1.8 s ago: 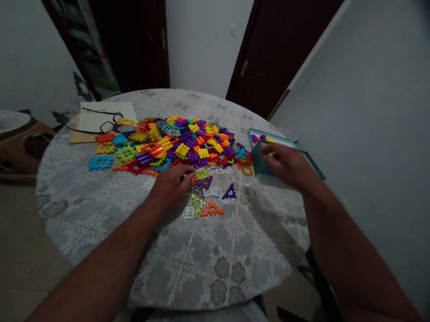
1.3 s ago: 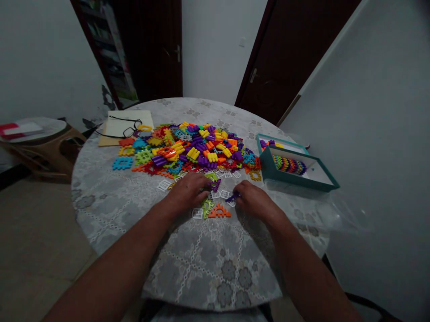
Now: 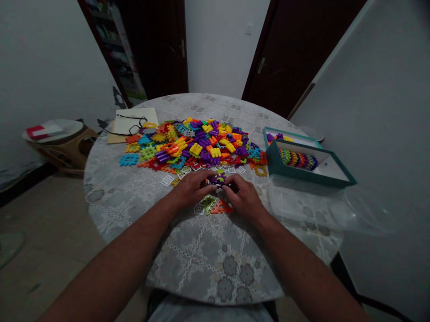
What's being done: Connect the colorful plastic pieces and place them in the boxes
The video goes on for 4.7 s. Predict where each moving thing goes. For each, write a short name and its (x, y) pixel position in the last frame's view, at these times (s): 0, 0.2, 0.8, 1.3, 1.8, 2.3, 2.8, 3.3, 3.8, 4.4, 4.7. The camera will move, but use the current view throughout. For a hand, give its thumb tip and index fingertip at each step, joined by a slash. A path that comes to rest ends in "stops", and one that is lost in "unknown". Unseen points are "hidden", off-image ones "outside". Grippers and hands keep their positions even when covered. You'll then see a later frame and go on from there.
purple triangle piece: (219, 182) (218, 183) (201, 167) (220, 186) (221, 191) (192, 160) (220, 197) (221, 198) stops
orange triangle piece: (222, 208) (222, 208) (219, 208) (233, 188) (223, 188) (222, 191) (221, 194) (223, 195) stops
lime green triangle piece: (209, 204) (209, 204) (209, 204) (209, 204) (209, 204) (209, 191) (232, 184) (232, 186) (229, 188) (225, 191) (222, 193)
left hand: (214, 185)/(218, 176) (215, 187)/(219, 178) (203, 170)/(203, 167) (213, 187)/(216, 185) (215, 192)/(220, 185) (196, 163)/(195, 155) (213, 198)/(217, 194) stops
right hand: (224, 188)/(225, 188) (222, 191)/(224, 191) (221, 213)/(224, 206) (237, 191)/(234, 190) (229, 188)/(223, 182) (212, 207)/(206, 197) (236, 188)/(234, 180) (236, 191)/(239, 186) (232, 194)/(235, 189) (230, 196)/(228, 189) (228, 197)/(223, 189)

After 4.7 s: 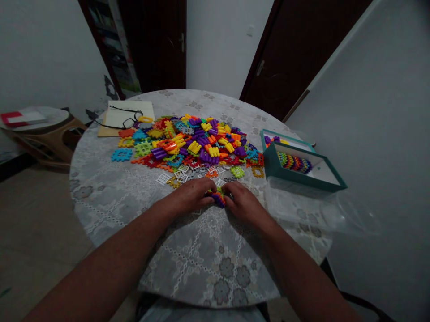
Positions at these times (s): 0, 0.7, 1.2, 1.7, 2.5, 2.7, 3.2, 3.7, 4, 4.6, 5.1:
purple triangle piece: (218, 201) (219, 202) (218, 203) (216, 207) (217, 201) (217, 200) (217, 201) (214, 198) (225, 194) (279, 193) (278, 190)
orange triangle piece: (220, 199) (219, 199) (219, 200) (218, 203) (218, 197) (218, 197) (217, 199) (213, 195) (223, 191) (278, 192) (276, 187)
lime green triangle piece: (220, 193) (219, 195) (220, 194) (217, 198) (218, 194) (217, 194) (216, 196) (214, 193) (226, 189) (279, 189) (278, 184)
gray triangle piece: hidden hidden hidden hidden (227, 184) (222, 187) (216, 192) (214, 189) (224, 186) (278, 188) (277, 182)
left hand: (213, 200)/(216, 195) (212, 202)/(215, 197) (210, 204)/(215, 197) (210, 207)/(217, 198) (210, 204)/(216, 195) (209, 203)/(217, 188) (209, 203)/(216, 190) (210, 201)/(218, 191) (212, 198)/(219, 185) (213, 196)/(217, 188) (213, 197)/(217, 190)
right hand: (226, 198)/(221, 190) (227, 198)/(219, 194) (227, 199)/(219, 187) (223, 203)/(218, 203) (235, 188)/(235, 187) (231, 191)/(228, 187) (229, 198)/(220, 195) (218, 204)/(213, 191) (231, 198)/(229, 189) (284, 197)/(280, 189) (282, 191)/(281, 185)

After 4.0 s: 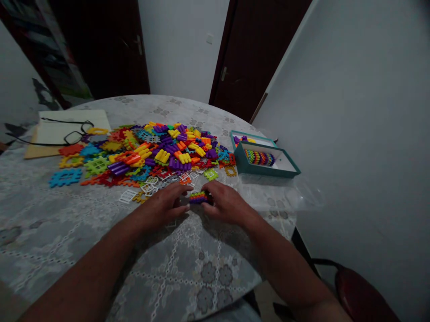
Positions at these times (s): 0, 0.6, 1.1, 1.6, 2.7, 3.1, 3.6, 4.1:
purple triangle piece: (197, 200) (249, 189) (248, 186) (247, 189) stops
orange triangle piece: (197, 198) (249, 187) (247, 183) hidden (247, 184) stops
lime green triangle piece: (198, 195) (249, 185) (247, 181) stops
gray triangle piece: (198, 192) (249, 183) (248, 179) hidden hidden hidden hidden hidden
orange triangle piece: (186, 181) (186, 181) (186, 181) (186, 181) (186, 181) (186, 181) (195, 185) (200, 188)
left hand: (187, 207)/(193, 192) (187, 205)/(191, 195) (187, 205)/(192, 197) (149, 174)/(154, 170) (177, 196)/(181, 183) (179, 194)/(179, 188) (184, 200)/(185, 197) (183, 202)/(185, 194)
right hand: (205, 203)/(202, 194) (255, 191)/(251, 185) (253, 186)/(251, 181) (246, 187)/(245, 185) (194, 202)/(189, 193) (194, 200)/(189, 191) (197, 193)/(193, 182) (202, 194)/(201, 190)

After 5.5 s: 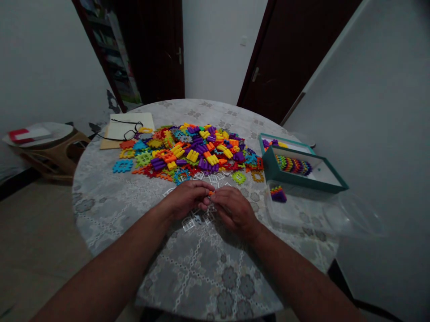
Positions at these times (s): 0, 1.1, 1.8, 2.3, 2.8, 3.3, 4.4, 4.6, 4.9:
orange triangle piece: (211, 192) (217, 192) (220, 191) (218, 190) (224, 199) (275, 187) (280, 198) stops
left hand: (211, 193)/(214, 190) (214, 198)/(218, 195) (215, 196)/(222, 189) (216, 197)/(220, 197) (221, 203)/(221, 199) (194, 168)/(196, 173) (178, 159)/(180, 165) (173, 159)/(176, 162) (180, 170)/(179, 165)
right hand: (217, 206)/(209, 201) (218, 200)/(213, 183) (219, 200)/(217, 182) (220, 198)/(216, 185) (224, 203)/(220, 198) (283, 193)/(282, 191) (284, 198)/(284, 198) (283, 198)/(285, 198) (273, 197)/(275, 199)

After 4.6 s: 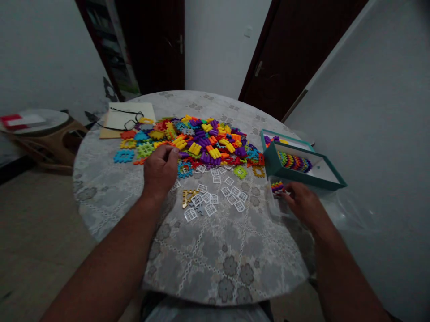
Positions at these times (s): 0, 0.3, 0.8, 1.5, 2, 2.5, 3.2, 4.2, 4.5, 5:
blue square piece: (185, 170) (185, 170) (189, 170) (207, 177) (214, 186) (215, 175) (213, 182) stops
lime green square piece: (241, 172) (241, 172) (241, 172) (240, 172) (217, 179) (215, 173) (214, 179) stops
mustard yellow square piece: (259, 172) (259, 172) (259, 172) (259, 172) (259, 172) (259, 172) (252, 170) (214, 177) stops
left hand: (176, 150)/(179, 154) (182, 162)/(181, 157) (189, 171)/(192, 164) (210, 183)/(217, 172) (209, 184)/(214, 176) (211, 179)/(209, 176) (210, 182)/(212, 179) (207, 184)/(211, 174) (206, 183)/(211, 178) (208, 184)/(212, 181)
right hand: (283, 193)/(284, 193) (274, 191)/(275, 193) (232, 199)/(230, 197) (243, 176)/(241, 175) (221, 187)/(214, 173) (239, 174)/(243, 163) (250, 178)/(247, 174) (225, 180)/(218, 175) (229, 177)/(221, 171) (241, 166)/(238, 159)

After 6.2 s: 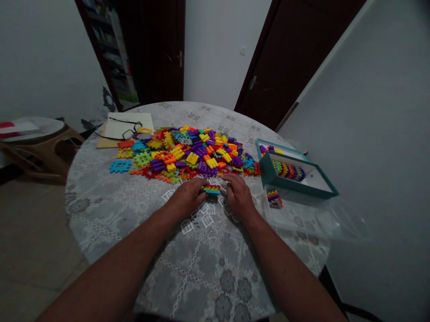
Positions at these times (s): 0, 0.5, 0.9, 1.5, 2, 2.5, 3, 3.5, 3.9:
red plastic piece: hidden (226, 173) (220, 183) (215, 184) (215, 180) (216, 183) (217, 187) (225, 185) (223, 181)
right hand: (229, 187)/(220, 179) (231, 184)/(224, 174) (228, 187)/(221, 180) (217, 192)/(213, 183) (213, 190)/(212, 178) (214, 194)/(213, 182) (216, 196)/(214, 185) (228, 181)/(223, 186) (227, 181)/(223, 181)

